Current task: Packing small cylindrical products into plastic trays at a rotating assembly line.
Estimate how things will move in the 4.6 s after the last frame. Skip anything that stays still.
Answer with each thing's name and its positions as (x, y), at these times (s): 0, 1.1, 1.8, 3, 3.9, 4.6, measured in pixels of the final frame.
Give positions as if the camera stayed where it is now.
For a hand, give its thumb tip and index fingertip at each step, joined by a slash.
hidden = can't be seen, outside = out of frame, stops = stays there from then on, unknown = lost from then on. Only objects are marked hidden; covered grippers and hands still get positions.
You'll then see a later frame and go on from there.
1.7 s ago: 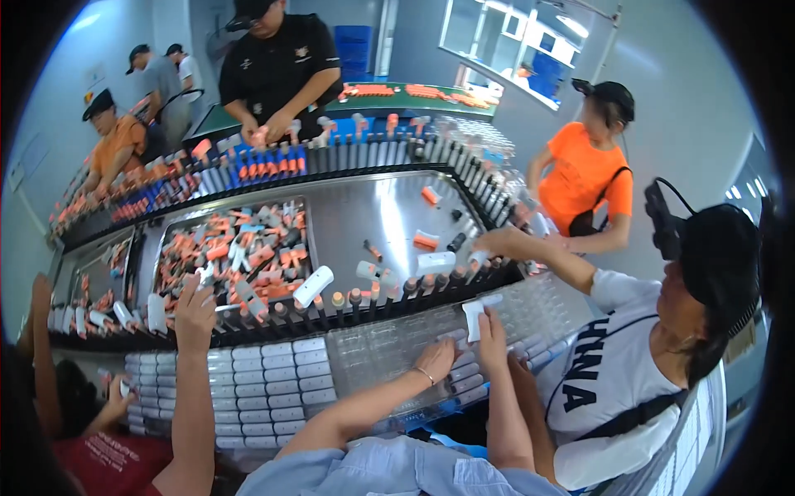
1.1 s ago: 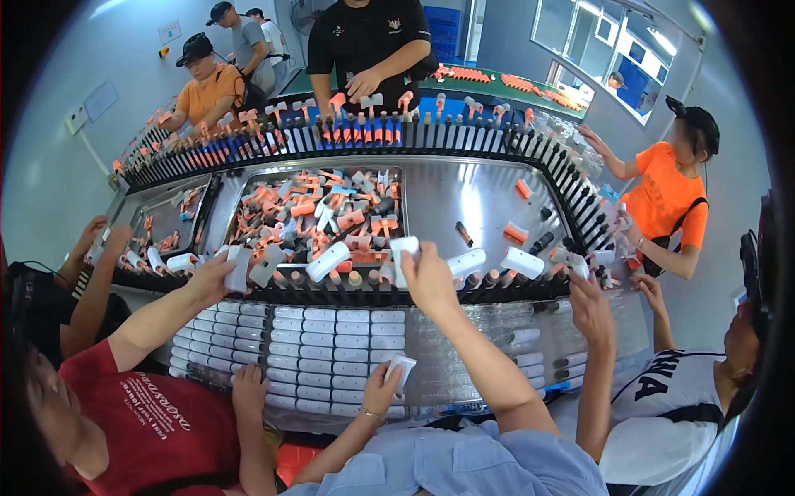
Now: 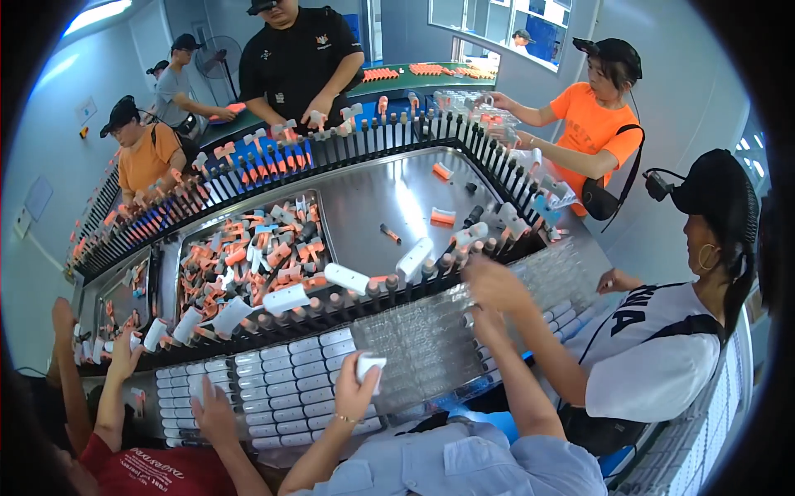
white plastic shell: (370, 372) (332, 261) hidden hidden hidden hidden
white plastic shell: hidden hidden hidden (495, 289) (401, 369) (358, 264)
white plastic shell: hidden hidden hidden hidden (393, 248) (502, 345)
left hand: (374, 369)/(365, 354) (346, 268)/(325, 263) (449, 387)/(451, 370) (502, 335)/(495, 329) (403, 365)/(400, 363) (361, 273)/(362, 251)
right hand: (473, 317)/(467, 311) (380, 253)/(385, 236) (483, 320)/(480, 313) (497, 292)/(500, 282) (405, 264)/(409, 232) (513, 344)/(506, 337)

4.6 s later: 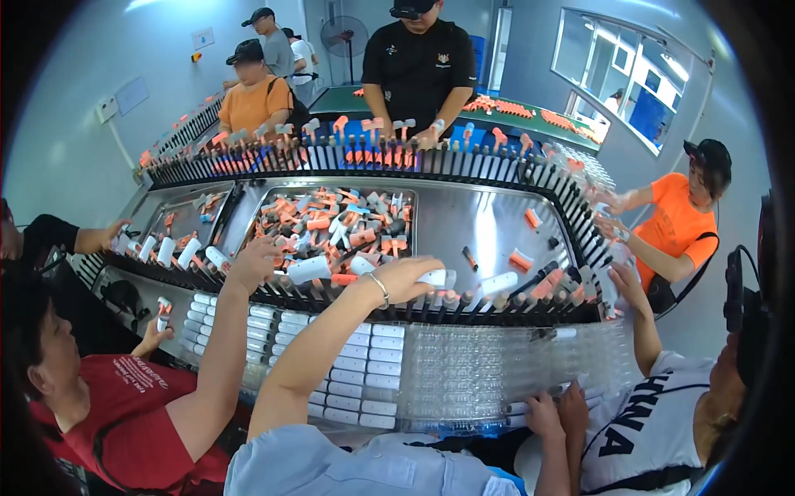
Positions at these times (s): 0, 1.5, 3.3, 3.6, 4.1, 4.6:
empty clear plastic tray: (453, 372) (453, 372) (453, 372) (453, 372) (429, 399) hidden
white plastic shell: hidden (427, 257) (516, 434) (519, 433) (464, 435) (407, 404)
left hand: (432, 288)/(441, 269) (438, 418)/(442, 407) (420, 368)/(425, 360) (406, 367)/(404, 352) (344, 439)/(349, 414) unknown
right hand: (530, 412)/(526, 403) (421, 264)/(435, 247) (511, 414)/(502, 407) (535, 421)/(513, 419) (462, 441)/(459, 436) (407, 413)/(398, 396)

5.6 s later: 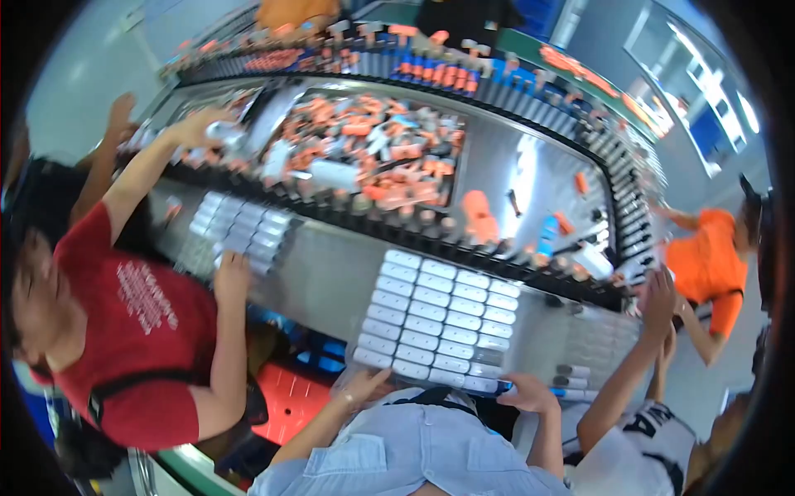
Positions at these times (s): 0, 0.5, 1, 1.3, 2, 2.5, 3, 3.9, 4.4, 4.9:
white plastic shell: (504, 387) (463, 378) (387, 332) (356, 311) (390, 312) (475, 273) (526, 230) (456, 193) (452, 189) (396, 159)
white plastic shell: hidden (534, 242) (430, 209) (392, 219) hidden hidden hidden hidden hidden hidden
white plastic shell: hidden hidden hidden hidden (462, 192) (501, 283) (496, 274) stops
left hand: (386, 371)/(386, 375) (387, 352)/(387, 341) (383, 346)/(381, 331) (359, 313)/(353, 298) (397, 319)/(389, 302) (482, 286)/(480, 258) (526, 243)/(537, 225) (464, 193)/(459, 169) (466, 186)/(444, 175) (405, 167)/(390, 142)
right hand: (497, 399)/(501, 378) (452, 384)/(456, 366) (427, 221)/(438, 183) (392, 221)/(409, 189) (451, 199)/(469, 181) (487, 296)/(489, 287) (488, 292)/(494, 282) (453, 213)/(476, 179) (501, 316)/(501, 307) (493, 302)/(494, 294)

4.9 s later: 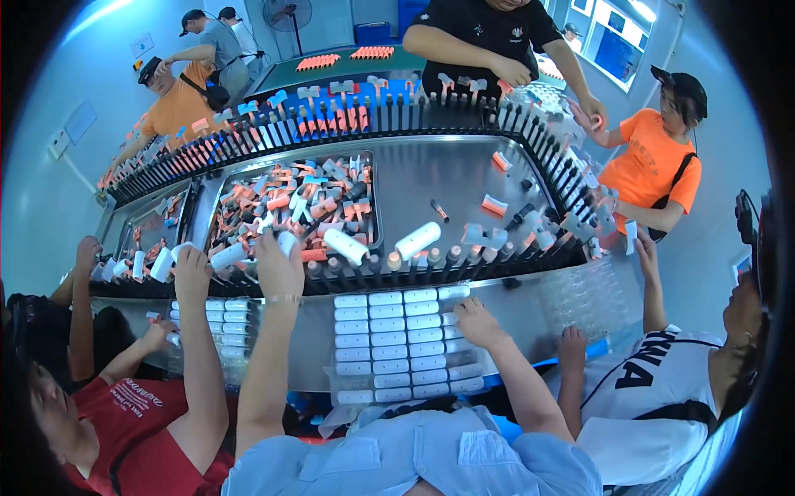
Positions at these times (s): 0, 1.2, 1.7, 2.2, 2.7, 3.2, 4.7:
white plastic shell: (286, 243) (362, 336) (350, 282) (310, 275) (338, 252) (296, 244) (364, 335)
white plastic shell: hidden hidden (448, 252) (353, 238) hidden hidden hidden
left hand: (297, 245)/(274, 231) (364, 346)/(362, 332) (360, 285)/(348, 264) (315, 269)/(308, 253) (345, 263)/(351, 236) (305, 253)/(303, 231) (370, 347)/(365, 333)
right hand: (463, 322)/(461, 313) (461, 338)/(461, 323) (457, 269)/(456, 248) (368, 252)/(358, 231) (402, 330)/(393, 321) (466, 347)/(464, 338) (468, 371)/(468, 363)

